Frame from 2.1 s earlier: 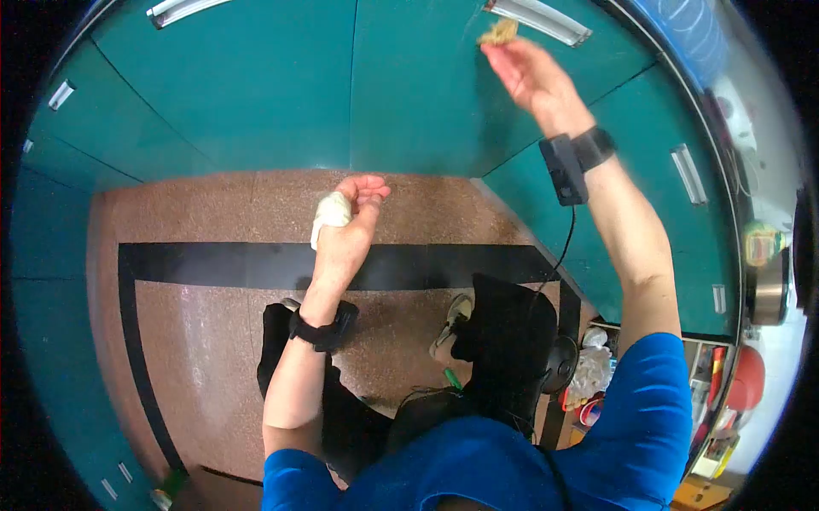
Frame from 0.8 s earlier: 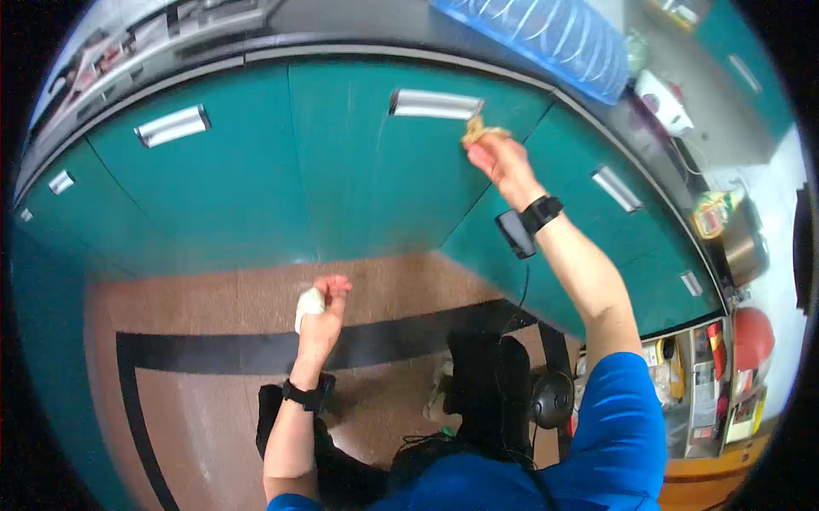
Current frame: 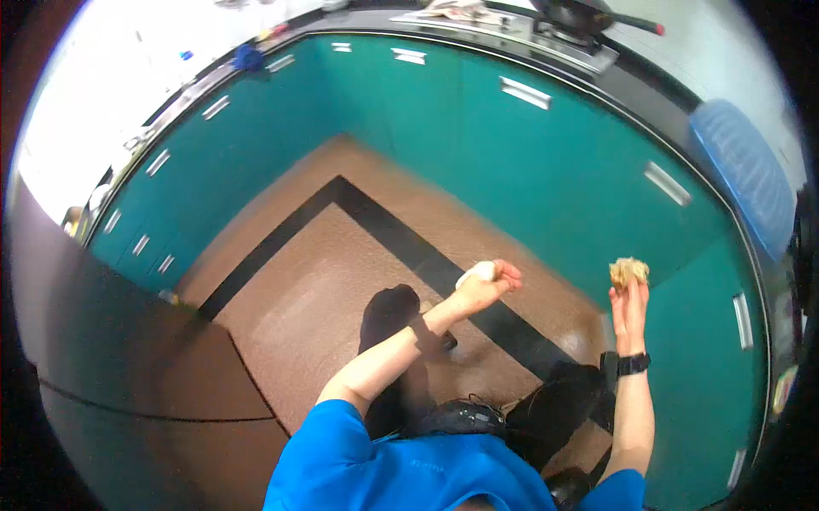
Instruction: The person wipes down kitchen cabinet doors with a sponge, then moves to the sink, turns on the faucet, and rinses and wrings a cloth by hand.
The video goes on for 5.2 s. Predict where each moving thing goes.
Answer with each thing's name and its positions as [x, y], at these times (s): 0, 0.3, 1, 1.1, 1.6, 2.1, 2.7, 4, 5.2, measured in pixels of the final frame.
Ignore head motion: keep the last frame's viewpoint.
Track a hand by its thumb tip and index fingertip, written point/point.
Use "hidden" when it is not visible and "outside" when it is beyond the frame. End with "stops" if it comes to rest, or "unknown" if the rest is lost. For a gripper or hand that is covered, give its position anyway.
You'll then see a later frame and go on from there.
yellow sponge: [628, 272] [589, 272] [507, 187] [492, 163] [277, 21] [230, 39] [200, 54] [249, 47] [249, 47]
dark blue cloth: [247, 59] [247, 59] [247, 59] [247, 59] [247, 59] [247, 59] [247, 59] [245, 62] [176, 103]
left hand: [511, 280]/[518, 274] [478, 266]/[483, 262] [467, 188]/[473, 189] [440, 161]/[448, 163] [206, 42]/[225, 45] [166, 60]/[181, 62] [147, 79]/[154, 81] [181, 61]/[186, 63] [167, 93]/[167, 97]
right hand: [632, 273]/[634, 263] [589, 268]/[589, 259] [508, 175]/[505, 172] [492, 150]/[490, 149] [270, 7]/[269, 13] [225, 31]/[224, 34] [195, 50]/[196, 51] [236, 48]/[241, 44] [181, 67]/[188, 66]

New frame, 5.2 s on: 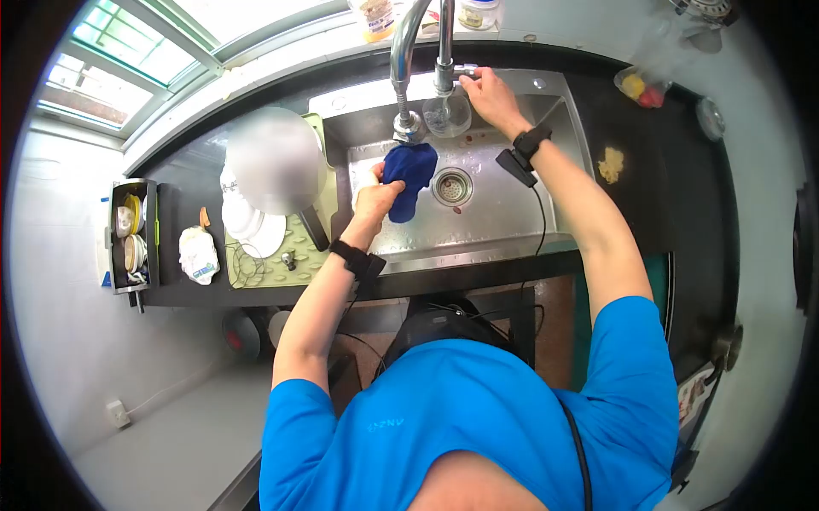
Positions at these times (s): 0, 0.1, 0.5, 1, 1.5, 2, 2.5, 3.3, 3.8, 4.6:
left hand: [403, 183]/[392, 162] [400, 180]/[392, 159] [358, 193]/[358, 178] [372, 209]/[374, 193] [439, 217]/[443, 204] [487, 181]/[487, 161] [524, 183]/[515, 169] [491, 201]/[495, 180] [498, 221]/[507, 207] [470, 213]/[495, 207]
right hand: [462, 76]/[477, 70] [461, 67]/[476, 62] [477, 70]/[484, 77] [479, 68]/[482, 75] [483, 68]/[482, 71] [479, 107]/[486, 97] [476, 120]/[472, 112] [456, 97]/[457, 86] [474, 106]/[478, 95] [496, 120]/[494, 119]

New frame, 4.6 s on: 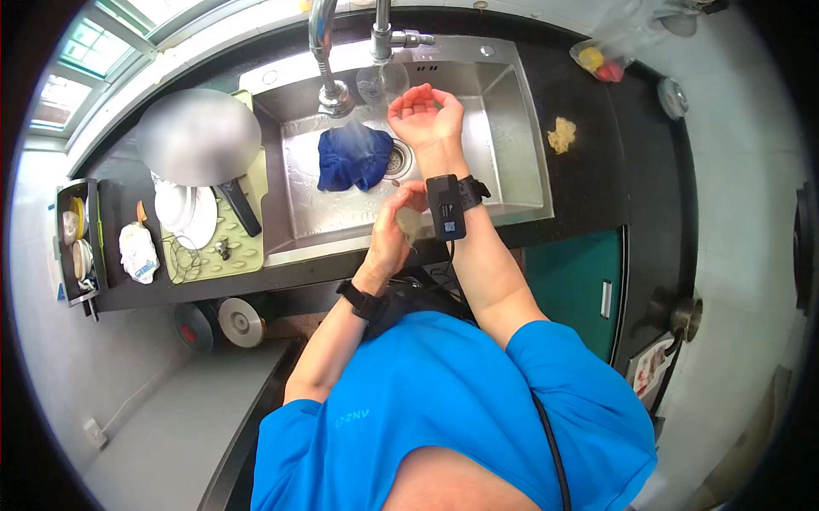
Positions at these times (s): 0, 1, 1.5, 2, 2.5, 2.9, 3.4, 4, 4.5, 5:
dark blue cloth: [354, 158] [354, 158] [344, 158] [350, 165] [345, 168] [342, 158] [328, 146] [354, 156] [330, 142] [337, 145]
left hand: [401, 189]/[429, 181] [433, 190]/[427, 172] [335, 205]/[336, 190] [303, 170]/[304, 160] [271, 156]/[281, 150] [245, 150]/[262, 142] [300, 200]/[296, 186] [321, 266]/[333, 236] [228, 165]/[233, 150] [242, 161]/[248, 150]
right hand: [432, 87]/[431, 86] [370, 151]/[365, 145] [359, 158]/[361, 131] [363, 156]/[368, 135] [350, 157]/[355, 140] [351, 128]/[359, 138] [338, 166]/[330, 136] [350, 129]/[365, 131] [343, 152]/[349, 128] [351, 118]/[344, 128]

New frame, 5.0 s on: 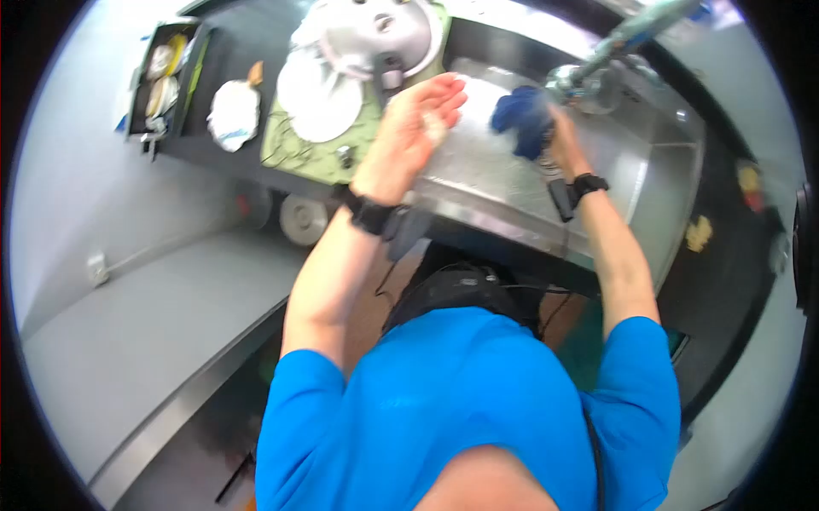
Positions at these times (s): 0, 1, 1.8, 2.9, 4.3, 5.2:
dark blue cloth: [523, 119] [513, 141] [523, 129] [530, 123] [491, 132] [514, 139]
left hand: [442, 86]/[449, 75] [447, 109]/[458, 98] [452, 117]/[462, 106] [448, 135]/[458, 121] [438, 128]/[446, 116] [508, 124]/[515, 110]
right hand: [550, 102]/[537, 106] [536, 146]/[544, 124] [541, 120]/[528, 105] [528, 115]/[539, 109] [534, 105]/[524, 101] [560, 97]/[547, 97]

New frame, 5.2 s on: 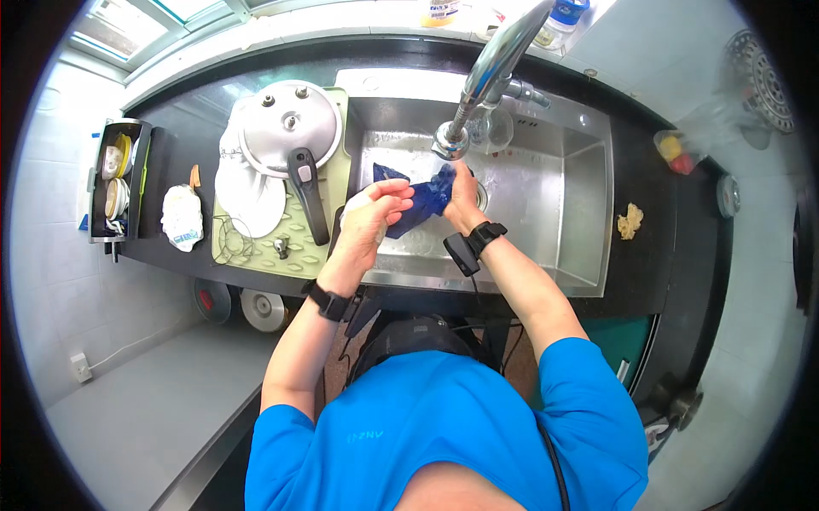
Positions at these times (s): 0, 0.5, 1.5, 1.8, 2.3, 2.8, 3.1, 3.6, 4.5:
dark blue cloth: [420, 201] [434, 188] [424, 170] [430, 177] [436, 185] [445, 182] [436, 203] [430, 217] [427, 214]
left hand: [398, 196]/[405, 180] [424, 201]/[421, 187] [434, 201]/[435, 170] [433, 205]/[439, 179] [428, 206]/[429, 185] [410, 168]/[414, 161] [392, 227]/[400, 212] [392, 237]/[394, 225] [419, 220]/[420, 192]
right hand: [453, 149]/[443, 153] [469, 153]/[450, 157] [448, 151]/[433, 153] [442, 158]/[425, 162] [448, 163]/[424, 167] [494, 163]/[483, 160] [450, 219]/[455, 209] [437, 192]/[443, 182] [446, 216]/[432, 198]

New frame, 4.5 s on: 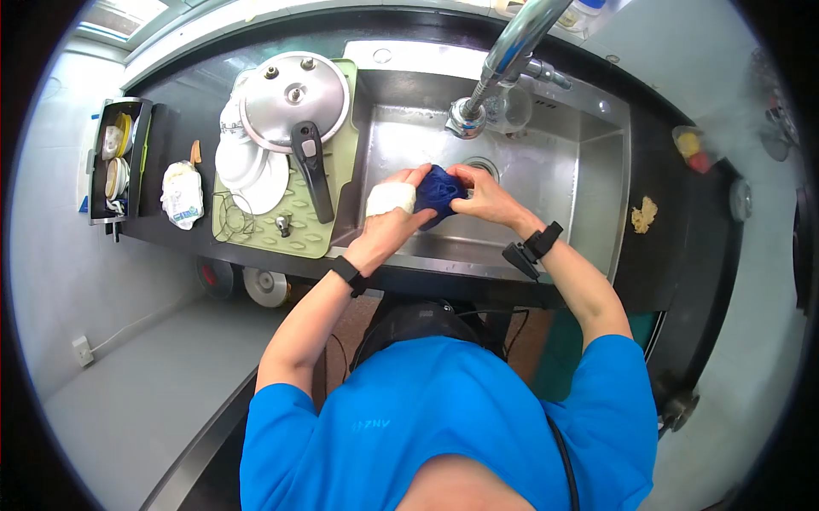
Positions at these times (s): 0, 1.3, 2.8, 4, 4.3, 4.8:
dark blue cloth: [438, 194] [454, 169] [430, 177] [460, 157] [451, 164] [447, 174]
left hand: [430, 201]/[431, 171] [446, 175]/[460, 150] [403, 199]/[405, 182] [430, 132]/[430, 125] [403, 185]/[408, 167] [386, 203]/[388, 184]
right hand: [457, 197]/[443, 177] [460, 134]/[449, 143] [452, 168]/[461, 161] [490, 157]/[492, 149] [480, 199]/[480, 180] [459, 205]/[460, 187]

